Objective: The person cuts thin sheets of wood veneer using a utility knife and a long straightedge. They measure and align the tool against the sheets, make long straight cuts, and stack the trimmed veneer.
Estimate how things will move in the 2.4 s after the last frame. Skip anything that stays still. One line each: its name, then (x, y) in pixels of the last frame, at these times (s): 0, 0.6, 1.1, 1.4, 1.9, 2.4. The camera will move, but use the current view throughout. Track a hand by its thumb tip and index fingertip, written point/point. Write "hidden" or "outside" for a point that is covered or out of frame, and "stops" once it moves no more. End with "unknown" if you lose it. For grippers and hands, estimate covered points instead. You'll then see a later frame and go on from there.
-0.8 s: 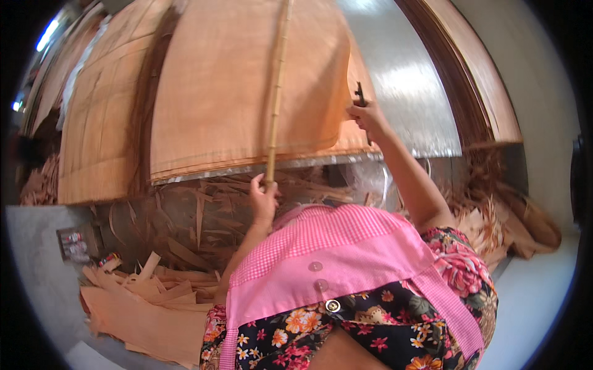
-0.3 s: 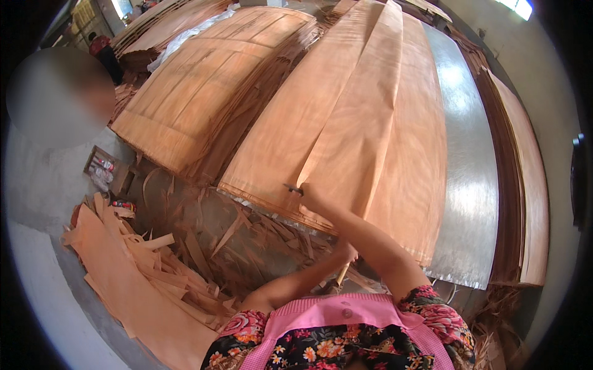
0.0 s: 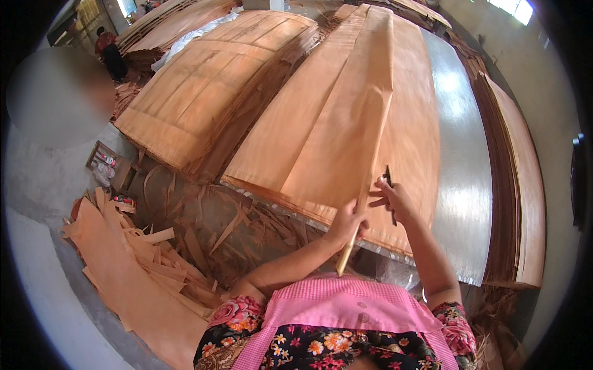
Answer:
large thin veneer sheet: (347, 120) (351, 115) (394, 143) (404, 128) (383, 123) (365, 146)
long bamboo stick: (350, 242) (438, 257) (441, 298) (439, 286) (430, 276) (431, 279)
black utility knife: (390, 190) (449, 213) (452, 273) (451, 246) (442, 240) (436, 235)
left hand: (367, 212)/(369, 209) (259, 185)/(265, 180) (275, 230)/(280, 226) (281, 186)/(281, 186) (267, 176)/(267, 176) (292, 190)/(294, 194)
right hand: (380, 177)/(375, 187) (438, 213)/(437, 218) (443, 273)/(443, 275) (442, 247)/(440, 251) (432, 240)/(431, 244) (431, 236)/(438, 226)

